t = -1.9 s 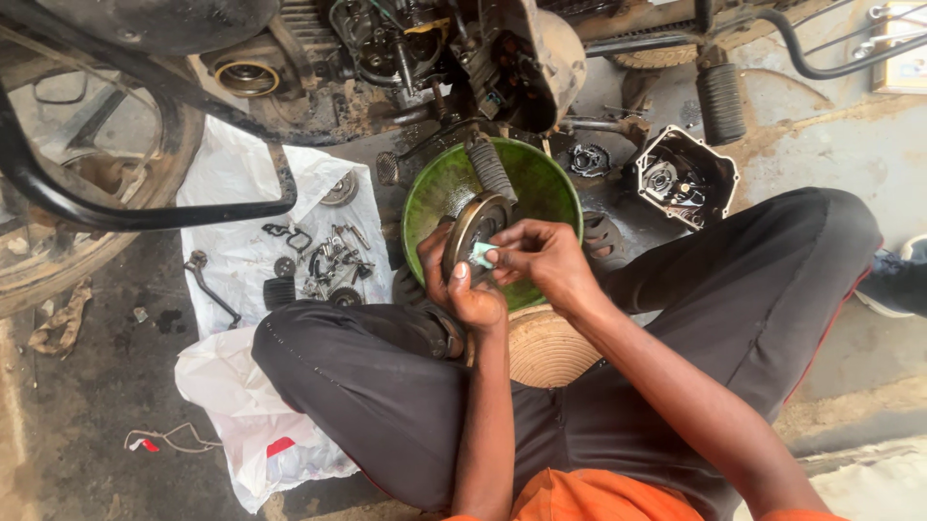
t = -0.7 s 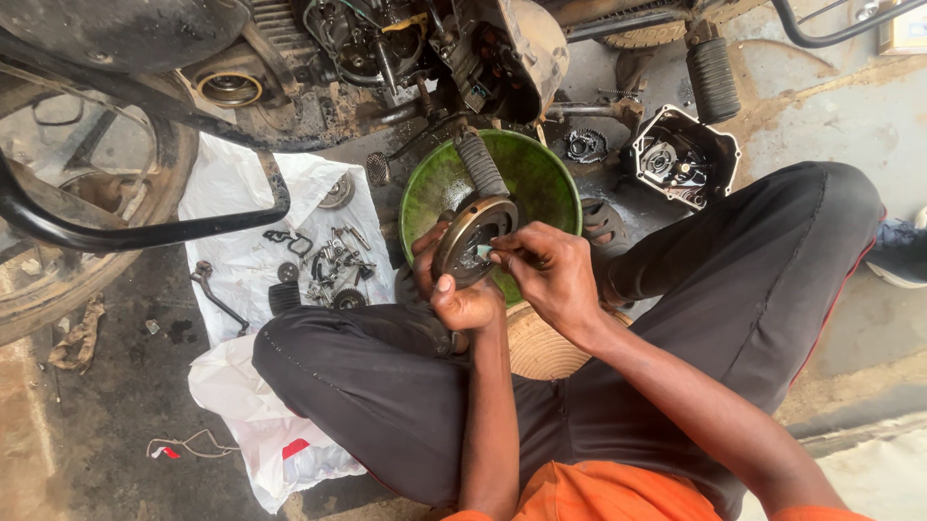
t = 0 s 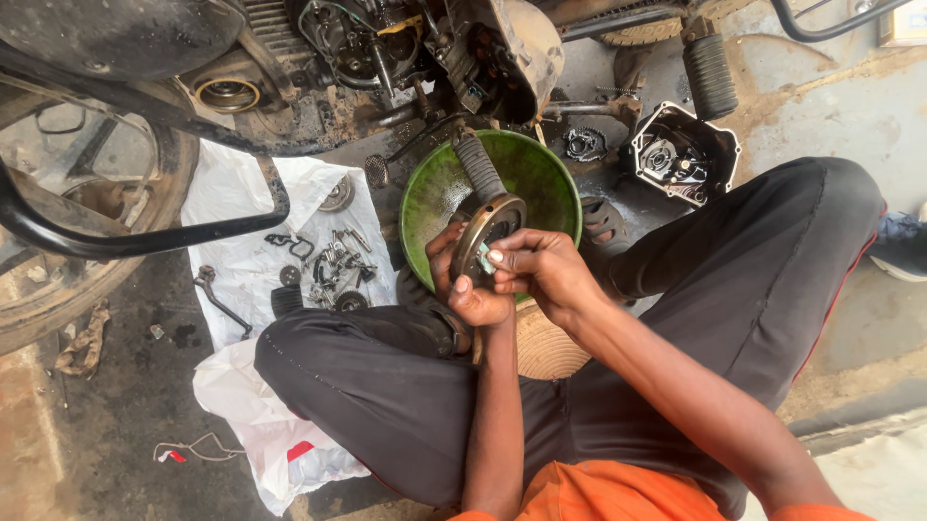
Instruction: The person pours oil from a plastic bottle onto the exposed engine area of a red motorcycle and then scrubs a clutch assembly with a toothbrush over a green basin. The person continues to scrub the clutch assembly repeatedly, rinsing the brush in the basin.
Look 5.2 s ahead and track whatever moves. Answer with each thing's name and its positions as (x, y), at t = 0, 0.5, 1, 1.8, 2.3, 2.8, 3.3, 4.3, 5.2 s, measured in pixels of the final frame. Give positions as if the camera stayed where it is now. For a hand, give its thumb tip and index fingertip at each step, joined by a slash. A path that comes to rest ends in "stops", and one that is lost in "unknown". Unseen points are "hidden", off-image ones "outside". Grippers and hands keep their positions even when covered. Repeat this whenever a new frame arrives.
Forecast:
round metal clutch assembly: (488, 240) (473, 239) (437, 245) (413, 254) (394, 259) (392, 259) (392, 259) (475, 244) (480, 235)
small light-blue scrap: (487, 259) (506, 231) (543, 210) (579, 188) (579, 188) (579, 188) (579, 188) hidden hidden
left hand: (461, 280)/(469, 245) (437, 274)/(437, 234) (400, 281)/(399, 257) (383, 275)/(383, 245) (368, 268)/(372, 242) (363, 267)/(363, 239) (365, 270)/(365, 240) (438, 278)/(445, 241) (434, 268)/(435, 232)
right hand: (500, 254)/(496, 250) (520, 236)/(518, 230) (614, 190)/(617, 190) (689, 111)/(696, 128) (686, 107)/(702, 114) (677, 116)/(692, 123) (723, 132)/(739, 141) (503, 261)/(492, 239) (492, 259)/(479, 244)

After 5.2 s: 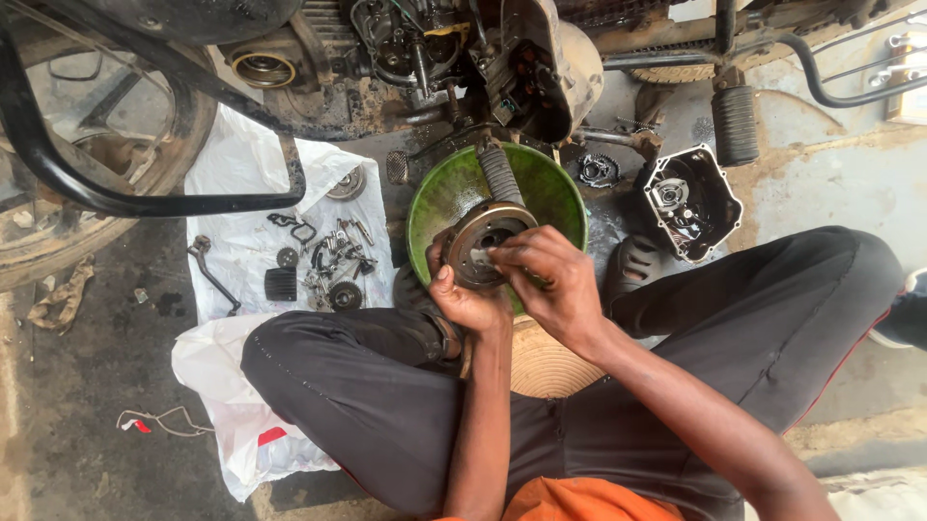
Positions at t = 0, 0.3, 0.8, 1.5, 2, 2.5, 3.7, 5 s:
round metal clutch assembly: (491, 246) (485, 246) (493, 241) (506, 230) (501, 225) (498, 230) (488, 217) (448, 252)
toothbrush: (543, 274) (543, 274) (543, 274) (543, 274) (543, 274) (543, 274) hidden (528, 225)
left hand: (441, 272)/(446, 236) (436, 268)/(442, 237) (457, 256)/(464, 228) (463, 236)/(470, 213) (460, 241)/(465, 216) (452, 244)/(466, 215) (446, 239)/(451, 212) (405, 247)/(422, 232)
right hand: (504, 272)/(494, 256) (515, 289)/(495, 269) (538, 274)/(522, 257) (543, 240)/(523, 222) (536, 236)/(530, 219) (508, 239)/(497, 231) (524, 259)/(525, 243) (531, 229)/(534, 222)

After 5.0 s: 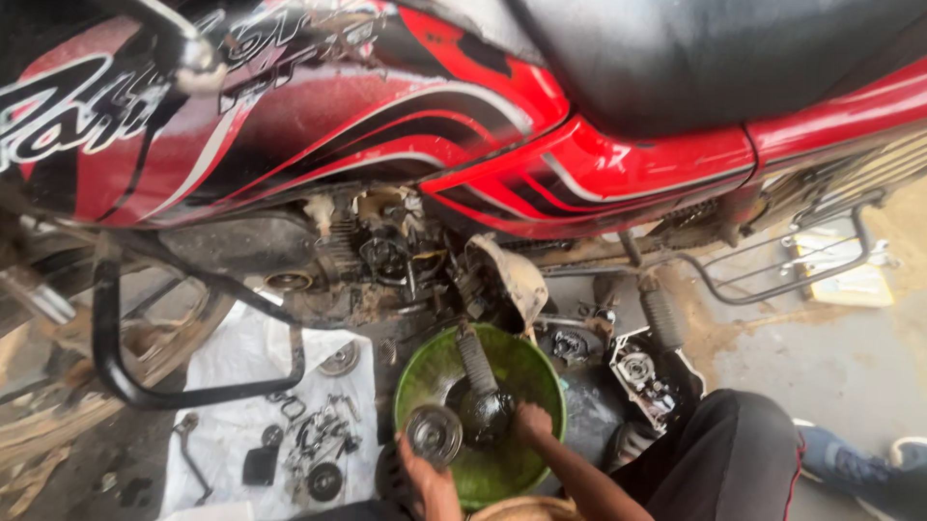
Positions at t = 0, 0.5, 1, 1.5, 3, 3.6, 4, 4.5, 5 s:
round metal clutch assembly: (433, 434) (465, 409) (469, 407) (464, 411) (459, 413) (456, 416) (458, 415) (474, 413) (475, 412)
toothbrush: (508, 407) (501, 403) (485, 445) (488, 426) (517, 395) (514, 413) (516, 408) (483, 442) (476, 444)
left hand: (391, 430)/(408, 414) (431, 395)/(438, 389) (438, 403)/(442, 402) (433, 410)/(436, 410) (437, 405)/(440, 409) (430, 404)/(432, 409) (430, 402)/(429, 405) (440, 395)/(443, 397) (448, 395)/(446, 399)
right hand: (512, 410)/(515, 402) (509, 441)/(503, 393) (516, 478)/(497, 434) (505, 472)/(486, 419) (523, 436)/(514, 393) (516, 418)/(516, 421) (509, 418)/(508, 407) (498, 466)/(492, 440) (492, 472)/(480, 441)

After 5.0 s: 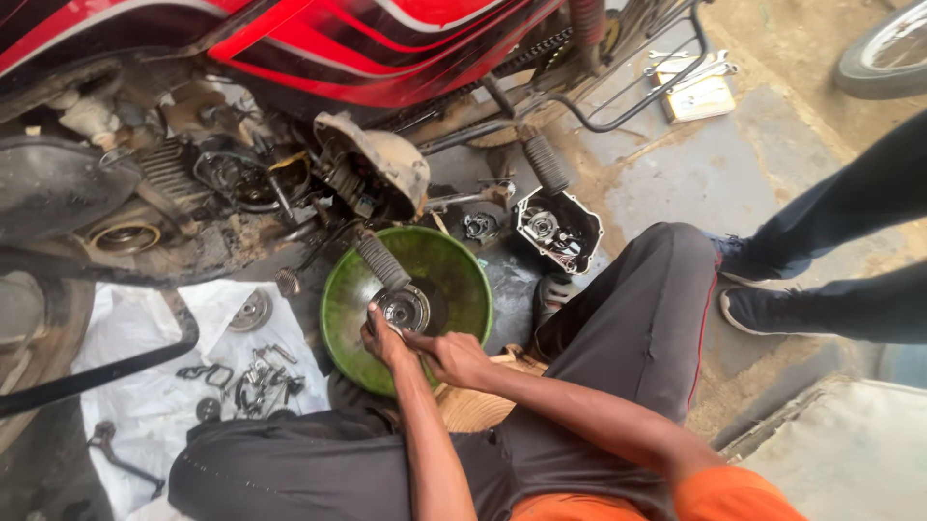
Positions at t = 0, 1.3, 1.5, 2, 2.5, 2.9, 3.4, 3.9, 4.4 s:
toothbrush: (410, 337) (441, 324) (427, 331) (434, 302) (437, 294) (449, 315) (432, 301) (437, 348) (431, 338)
left hand: (368, 303)/(369, 309) (362, 321)/(371, 319) (358, 316)/(372, 319) (358, 328)/(371, 318) (361, 329)/(377, 324) (354, 339)/(369, 328) (358, 327)/(372, 311) (365, 313)/(382, 303) (368, 315)/(378, 308)
right hand: (430, 354)/(412, 332) (467, 357)/(462, 344) (465, 345)/(456, 334) (467, 325)/(439, 301) (465, 316)/(437, 289) (445, 314)/(455, 317) (451, 328)/(427, 300) (458, 345)/(425, 317) (455, 353)/(431, 321)

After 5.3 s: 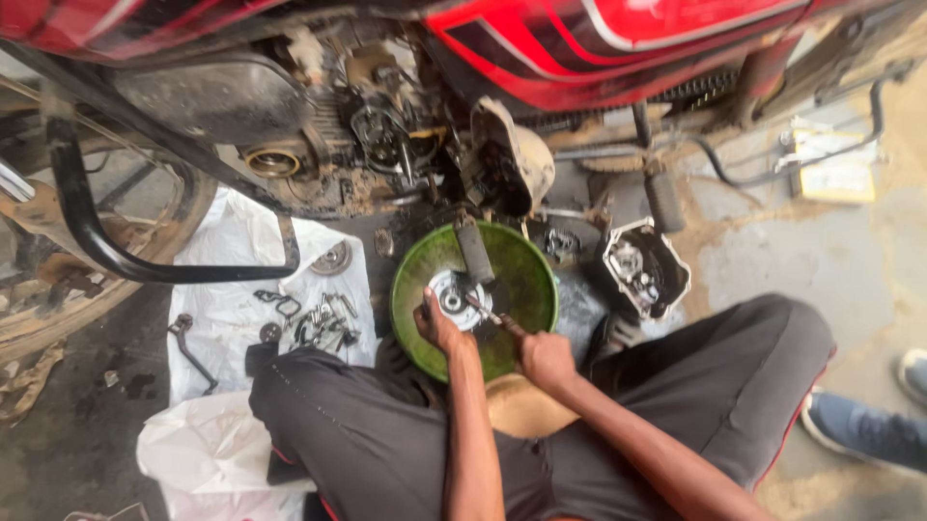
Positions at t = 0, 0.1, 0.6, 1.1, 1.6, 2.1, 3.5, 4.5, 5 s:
round metal clutch assembly: (455, 300) (454, 301) (463, 301) (467, 300) (467, 306) (461, 308) (465, 293) (477, 314) (462, 313)
toothbrush: (494, 317) (485, 343) (496, 306) (504, 321) (506, 314) hidden (513, 298) (489, 317) (492, 346)
left hand: (425, 288)/(430, 297) (422, 288)/(427, 293) (435, 292)/(441, 299) (436, 287)/(438, 290) (432, 287)/(440, 294) (425, 291)/(430, 299) (432, 278)/(437, 288) (444, 297)/(453, 307) (431, 301)/(440, 312)
right hand: (518, 362)/(511, 334) (521, 363)/(509, 331) (514, 348)/(501, 297) (508, 341)/(504, 313) (508, 314)/(512, 312) (506, 318)/(513, 311) (521, 330)/(516, 302) (502, 358)/(489, 328) (523, 384)/(501, 345)

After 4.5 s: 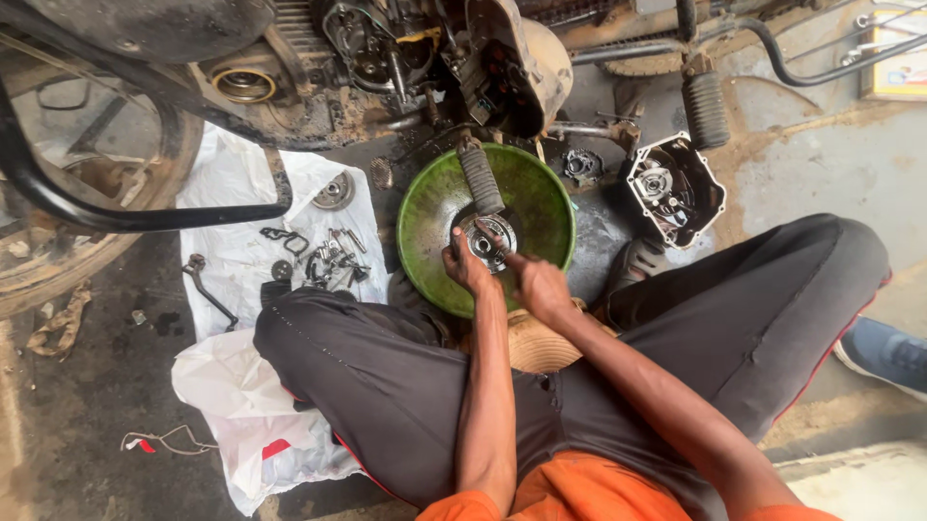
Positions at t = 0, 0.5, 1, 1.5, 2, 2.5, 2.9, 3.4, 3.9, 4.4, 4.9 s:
round metal clutch assembly: (487, 243) (471, 243) (471, 241) (466, 247) (464, 251) (470, 247) (486, 243) (485, 239) (485, 239) (476, 242) (488, 243)
toothbrush: (500, 246) (504, 276) (493, 284) (520, 221) (525, 245) (507, 228) (500, 259) (495, 278) (496, 277) (519, 264) (530, 224)
left hand: (452, 227)/(461, 237) (438, 231)/(447, 242) (436, 232)/(444, 240) (429, 239)/(432, 246) (429, 244)/(435, 248) (436, 234)/(444, 242) (436, 234)/(455, 232) (437, 235)/(451, 229) (440, 223)/(452, 219) (433, 228)/(446, 219) (447, 223)/(467, 215)
right hand: (514, 288)/(500, 258) (535, 314)/(512, 274) (516, 316)/(492, 282) (534, 259)/(530, 241) (518, 242)/(530, 254) (508, 260)/(499, 218) (509, 281)/(496, 238) (520, 292)/(495, 246) (538, 301)/(502, 256) (554, 293)/(524, 245) (551, 258)/(533, 212)

